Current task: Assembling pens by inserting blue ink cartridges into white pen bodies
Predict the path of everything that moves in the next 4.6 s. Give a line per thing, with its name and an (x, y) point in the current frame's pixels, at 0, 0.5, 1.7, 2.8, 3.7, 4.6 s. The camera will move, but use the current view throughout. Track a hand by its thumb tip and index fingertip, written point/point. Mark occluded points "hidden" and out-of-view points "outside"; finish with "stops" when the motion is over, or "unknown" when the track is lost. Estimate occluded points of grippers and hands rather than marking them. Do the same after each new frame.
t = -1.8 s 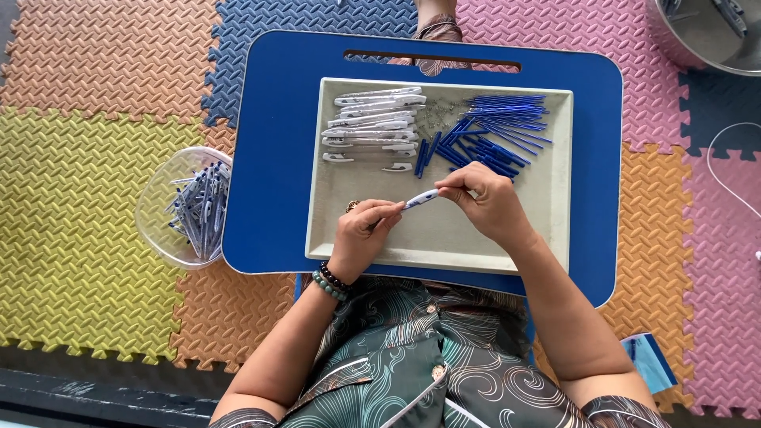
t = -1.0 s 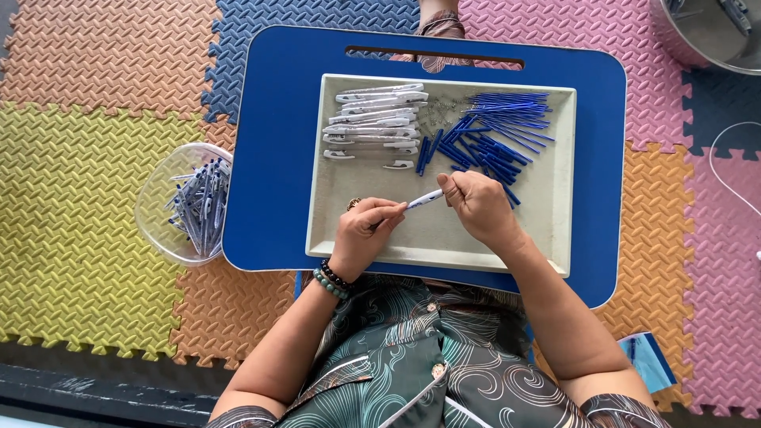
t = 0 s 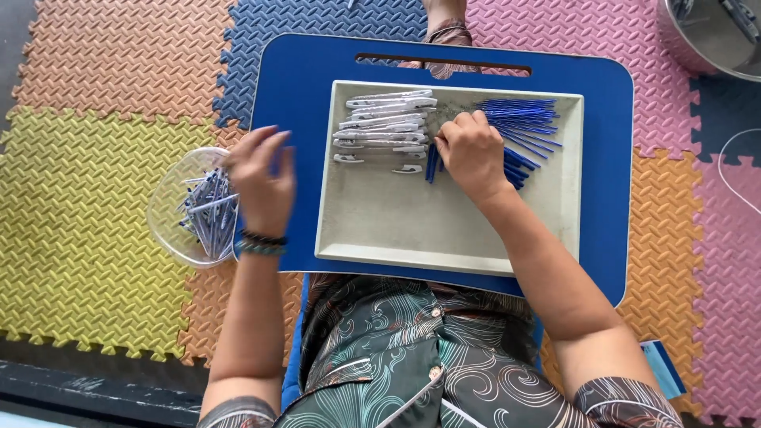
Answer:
white pen body: hidden (356, 143) (398, 185) (414, 198) (400, 190) (409, 202)
thin blue ink cartridge: hidden hidden hidden hidden (510, 148) (470, 189)
small metal spring: hidden (452, 141) (474, 143) (443, 171) hidden hidden
left hand: (288, 148)/(288, 133) (341, 136)/(346, 129) (397, 176)/(408, 158) (413, 186)/(427, 177) (399, 190)/(408, 170) (410, 200)/(419, 182)
right hand: (438, 140)/(444, 138) (450, 148)/(453, 140) (462, 151)/(468, 135) (444, 175)/(448, 154) (534, 161)/(536, 161) (508, 181)/(506, 182)

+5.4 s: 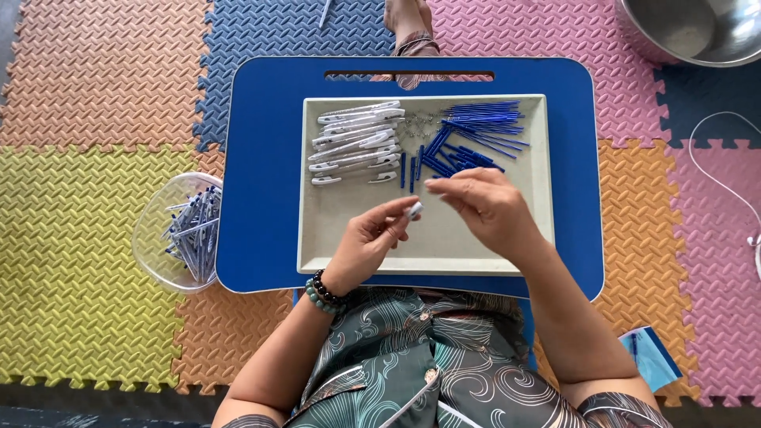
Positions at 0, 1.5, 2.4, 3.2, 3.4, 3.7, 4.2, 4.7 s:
white pen body: (403, 218) (398, 224) (396, 218) (259, 202) (188, 230) hidden hidden hidden
white pen body: hidden hidden hidden hidden hidden hidden (346, 181) (374, 212)
small metal spring: hidden hidden hidden hidden hidden hidden (432, 147) (428, 176)
left hand: (406, 219)/(414, 197) (402, 224)/(409, 205) (391, 229)/(396, 211) (260, 212)/(261, 198) (199, 228)/(189, 214) (290, 182)/(292, 168) (328, 175)/(330, 167) (376, 204)/(376, 189)
right hand: (444, 193)/(435, 188) (438, 191)/(436, 186) (429, 185)/(428, 187) (452, 137)/(456, 135) (424, 147)/(426, 145) (418, 150)/(424, 151) (437, 159)/(431, 149) (427, 186)/(432, 170)

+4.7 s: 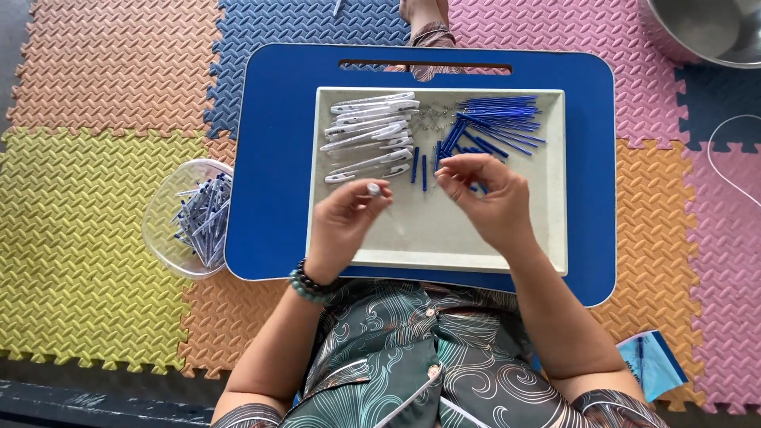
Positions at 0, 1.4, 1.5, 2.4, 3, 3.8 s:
white pen body: (383, 207) (402, 212) (406, 210) (411, 222) (405, 218) (409, 215)
thin blue ink cartridge: (502, 141) (504, 136) (503, 149) (459, 190) hidden hidden
left hand: (385, 199)/(386, 183) (408, 219)/(408, 198) (409, 222)/(410, 201) (413, 231)/(418, 215) (411, 229)/(410, 205) (410, 228)/(410, 205)
right hand: (437, 182)/(443, 166) (528, 153)/(529, 156) (524, 155)/(526, 155) (480, 165)/(492, 157) (484, 129)/(486, 121) (459, 174)/(459, 174)

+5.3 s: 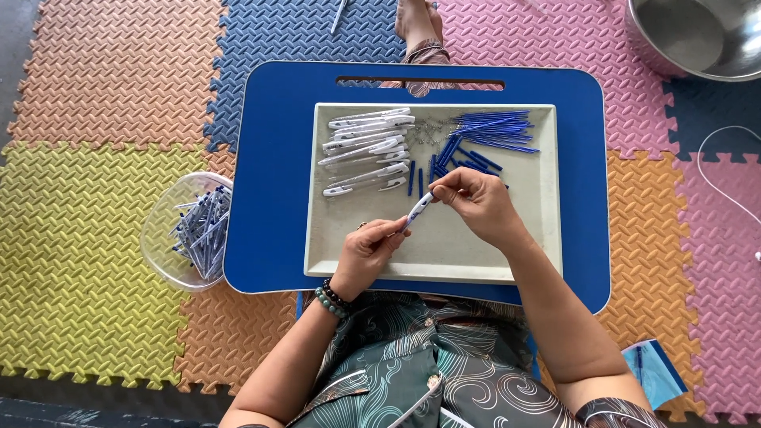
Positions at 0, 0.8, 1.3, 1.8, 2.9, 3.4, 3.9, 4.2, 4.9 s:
white pen body: (407, 221) (384, 213) hidden hidden hidden hidden hidden hidden hidden
white pen body: hidden hidden hidden (371, 175) (398, 215) (394, 216) (391, 210) (393, 209) (400, 221)
thin blue ink cartridge: hidden hidden hidden hidden hidden hidden (487, 133) (442, 176) (431, 181)
small metal spring: hidden hidden hidden (440, 172) (430, 194) hidden hidden hidden hidden
left hand: (402, 234)/(408, 218) (382, 230)/(386, 213) (203, 213)/(177, 198) (371, 177)/(375, 169) (396, 218)/(404, 209) (389, 221)/(393, 205) (382, 219)/(391, 200) (382, 219)/(394, 201) (391, 225)/(405, 207)
right hand: (436, 188)/(432, 191) (448, 165)/(440, 154) (432, 168)/(432, 154) (436, 180)/(438, 167) (431, 196)/(436, 190) (507, 145)/(505, 143) (500, 132)/(502, 133) (469, 172)/(467, 172) (442, 158)/(445, 147)

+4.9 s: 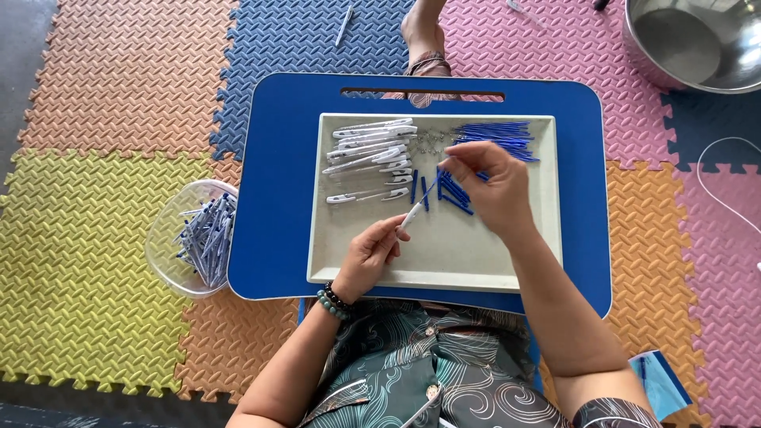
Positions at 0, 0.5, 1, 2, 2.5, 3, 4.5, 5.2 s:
white pen body: (360, 195) (360, 195) (360, 195) (360, 195) (360, 195) (360, 195) (358, 198) (404, 234)
small metal spring: hidden hidden hidden hidden hidden hidden (455, 171) (413, 218)
left hand: (391, 231)/(405, 213) (383, 226)/(395, 207) (389, 232)/(400, 212) (391, 231)/(401, 212) (392, 228)/(401, 213) (392, 229)/(400, 215) (343, 209)/(342, 197) (419, 237)/(418, 221)
right hand: (441, 166)/(445, 154) (420, 188)/(437, 184) (435, 180)/(442, 153) (424, 188)/(424, 185) (421, 194)/(419, 193) (421, 195)/(417, 193) (457, 179)/(452, 170) (415, 223)/(420, 213)

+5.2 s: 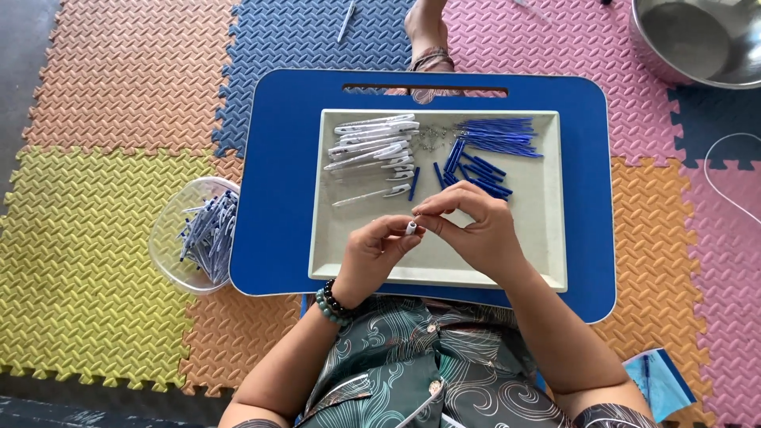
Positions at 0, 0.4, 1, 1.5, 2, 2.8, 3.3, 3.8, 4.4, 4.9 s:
white pen body: (405, 233) (405, 237) (383, 212) (387, 209) (398, 220) (398, 224) (398, 221) (400, 228) (389, 213) (393, 220)
thin blue ink cartridge: hidden hidden hidden (498, 152) (426, 190) (436, 186) (444, 194) (431, 190) hidden hidden
left hand: (420, 237)/(419, 220) (414, 241)/(416, 225) (388, 225)/(386, 200) (387, 224)/(386, 203) (396, 234)/(399, 209) (395, 237)/(399, 211) (395, 235)/(398, 210) (398, 238)/(403, 215) (386, 228)/(389, 206) (391, 229)/(394, 207)
right hand: (415, 222)/(421, 213) (416, 231)/(417, 224) (519, 163)/(523, 154) (517, 159)/(519, 155) (437, 192)/(432, 193) (456, 190)/(453, 186) (467, 189)/(464, 191) (438, 171)/(442, 163) (426, 176)/(424, 173) (436, 189)/(434, 187)

